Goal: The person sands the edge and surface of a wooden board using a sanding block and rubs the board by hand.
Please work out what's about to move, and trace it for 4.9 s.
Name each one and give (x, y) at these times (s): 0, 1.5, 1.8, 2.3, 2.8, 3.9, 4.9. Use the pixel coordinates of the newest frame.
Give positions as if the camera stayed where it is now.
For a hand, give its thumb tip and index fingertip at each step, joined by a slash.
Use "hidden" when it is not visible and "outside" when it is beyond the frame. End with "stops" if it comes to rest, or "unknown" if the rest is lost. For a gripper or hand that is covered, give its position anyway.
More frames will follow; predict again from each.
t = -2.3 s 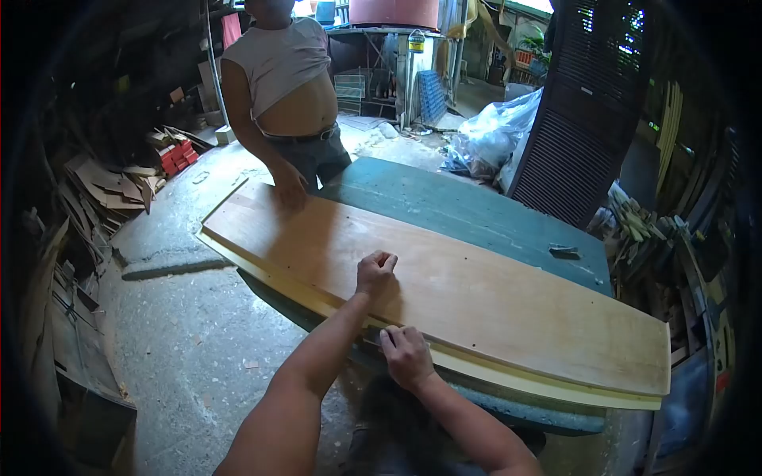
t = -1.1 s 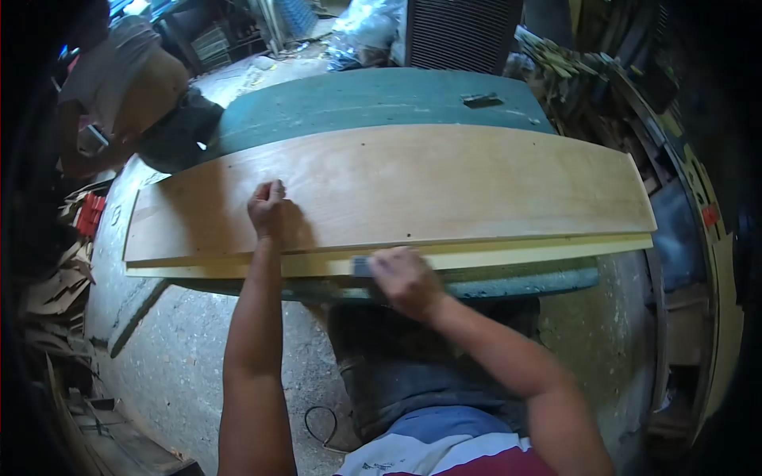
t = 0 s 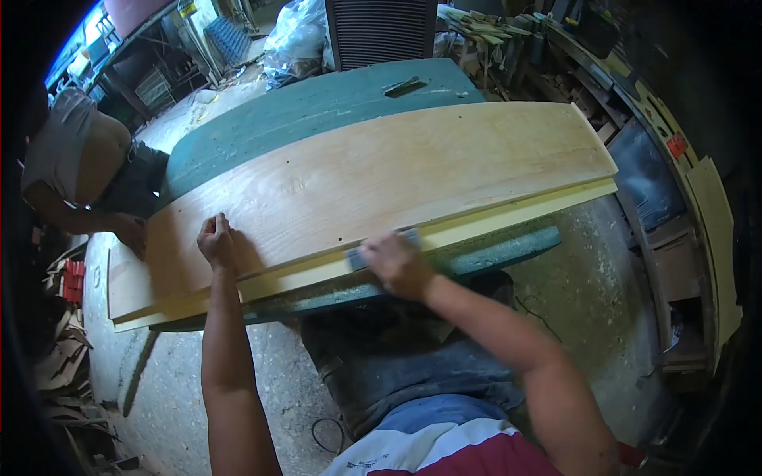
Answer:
gray sandpaper-covered sanding block: (382, 249) (365, 254) (366, 254) (331, 261) (438, 227) (409, 236) (470, 218)
left hand: (220, 213)/(225, 219) (360, 285)/(361, 252) (367, 268)/(363, 250) (337, 278)/(332, 258) (447, 243)/(449, 218) (413, 253)/(416, 227) (473, 229)/(480, 209)
right hand: (377, 262)/(368, 251) (373, 271)/(364, 262) (409, 239)/(393, 235) (499, 169)/(504, 154) (502, 165)/(504, 156) (515, 167)/(520, 156) (539, 165)/(532, 162)

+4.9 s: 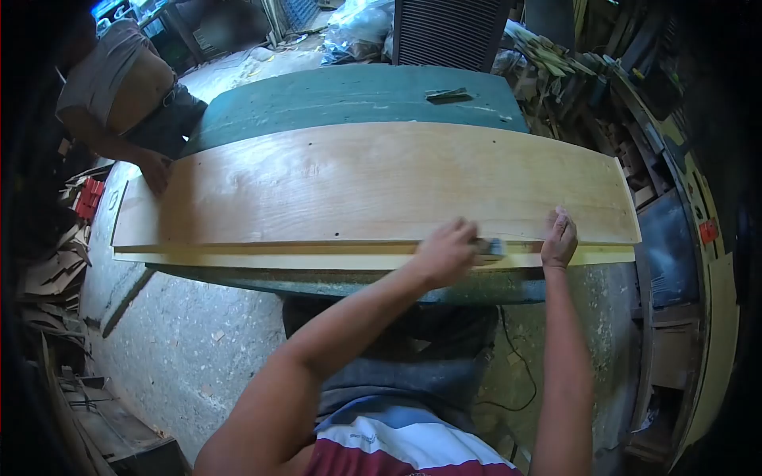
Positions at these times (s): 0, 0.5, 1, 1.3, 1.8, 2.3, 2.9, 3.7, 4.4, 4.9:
gray sandpaper-covered sanding block: (473, 249) (499, 245) (440, 249) (465, 251) (452, 250) (351, 250) (343, 251) (264, 250) (277, 253) (262, 259)
left hand: (472, 260)/(485, 243) (494, 257)/(504, 244) (439, 263)/(453, 244) (466, 264)/(483, 243) (453, 265)/(469, 240) (357, 268)/(367, 248) (349, 267)/(356, 251) (271, 262)/(275, 245) (279, 259)/(284, 249) (266, 264)/(267, 256)

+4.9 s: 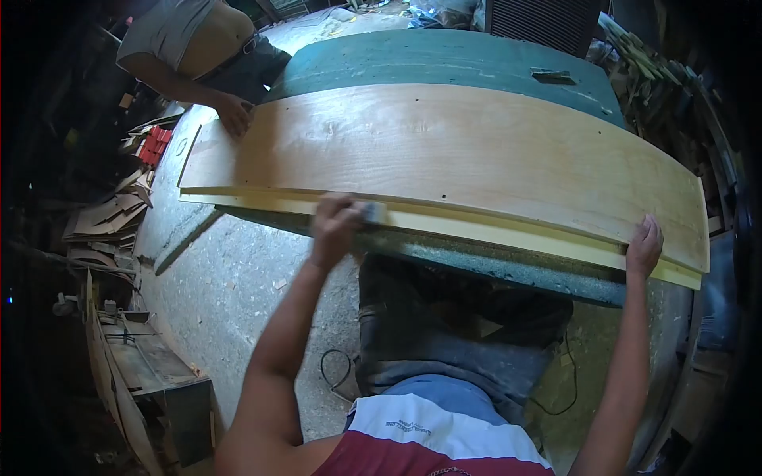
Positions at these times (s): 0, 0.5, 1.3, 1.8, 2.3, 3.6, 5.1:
gray sandpaper-covered sanding block: (355, 211) (388, 221) (352, 202) (575, 239) (541, 229) (543, 232) (434, 220)
left hand: (358, 217)/(362, 208) (391, 225)/(395, 220) (356, 213)/(364, 199) (570, 249)/(584, 236) (542, 242)/(552, 233) (544, 243)/(560, 232) (444, 233)/(448, 219)

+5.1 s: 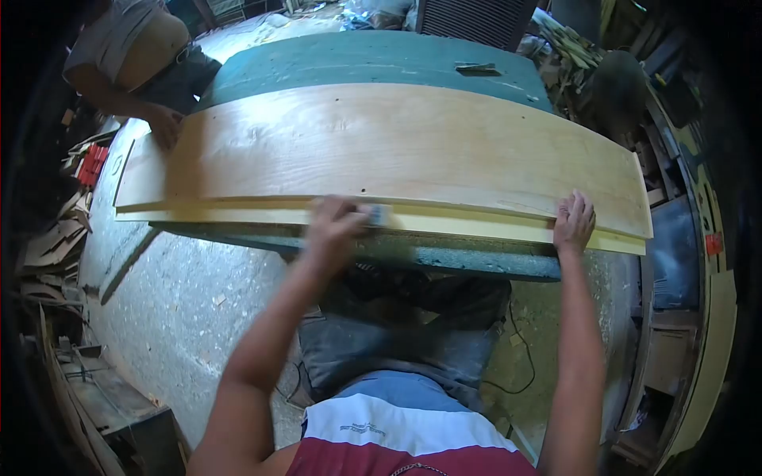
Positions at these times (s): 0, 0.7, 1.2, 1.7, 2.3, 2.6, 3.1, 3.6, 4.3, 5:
gray sandpaper-covered sanding block: (355, 214) (448, 218) (275, 210) (267, 222) (243, 219) (372, 234) (385, 235) (588, 242) (293, 213) (266, 209)
left hand: (366, 226)/(368, 212) (454, 232)/(466, 218) (283, 223)/(286, 203) (275, 229)/(278, 222) (248, 229)/(246, 219) (374, 245)/(383, 234) (384, 245)/(391, 234) (590, 261)/(600, 253) (298, 226)/(301, 208) (264, 215)/(269, 204)
right hand: (564, 200)/(577, 190) (564, 207)/(576, 194) (528, 239)/(555, 224) (524, 244)/(551, 227) (530, 241)/(551, 232) (528, 241)/(551, 233) (552, 249)/(580, 249) (588, 305)/(576, 285) (491, 240)/(521, 222) (536, 176)/(550, 165)

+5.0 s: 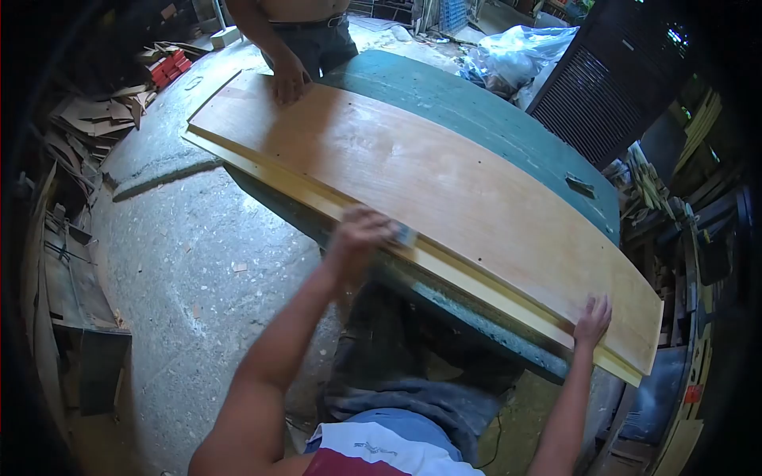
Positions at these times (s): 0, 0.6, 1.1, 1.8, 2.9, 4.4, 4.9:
gray sandpaper-covered sanding block: (386, 230) (421, 247) (363, 213) (363, 211) (353, 210) (424, 246) (447, 259)
left hand: (380, 234)/(393, 228) (413, 252)/(426, 246) (387, 243)/(374, 219) (390, 203)/(344, 182) (350, 189)/(320, 186) (414, 262)/(442, 253) (434, 276)/(461, 265)

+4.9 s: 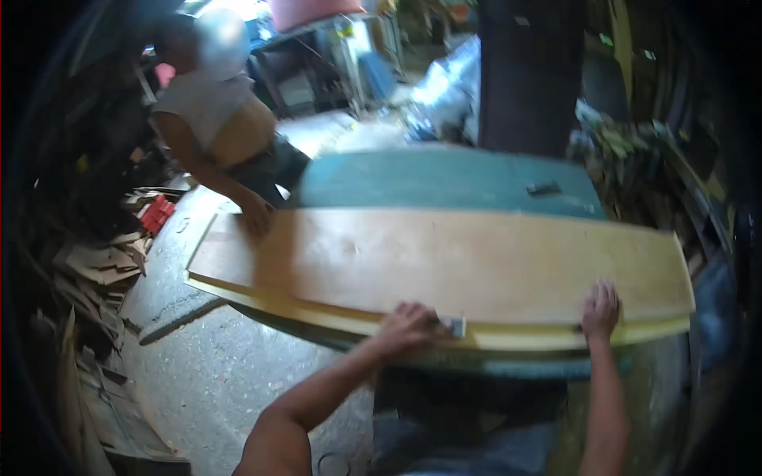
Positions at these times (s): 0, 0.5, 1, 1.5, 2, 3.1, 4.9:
gray sandpaper-covered sanding block: (433, 326) (469, 328) (409, 323) (361, 316) (383, 319) (392, 323) (388, 329)
left hand: (428, 344)/(446, 327) (460, 338)/(484, 324) (405, 339)/(421, 322) (363, 329)/(376, 316) (381, 329)/(393, 317) (395, 334)/(402, 323) (389, 336)/(393, 331)

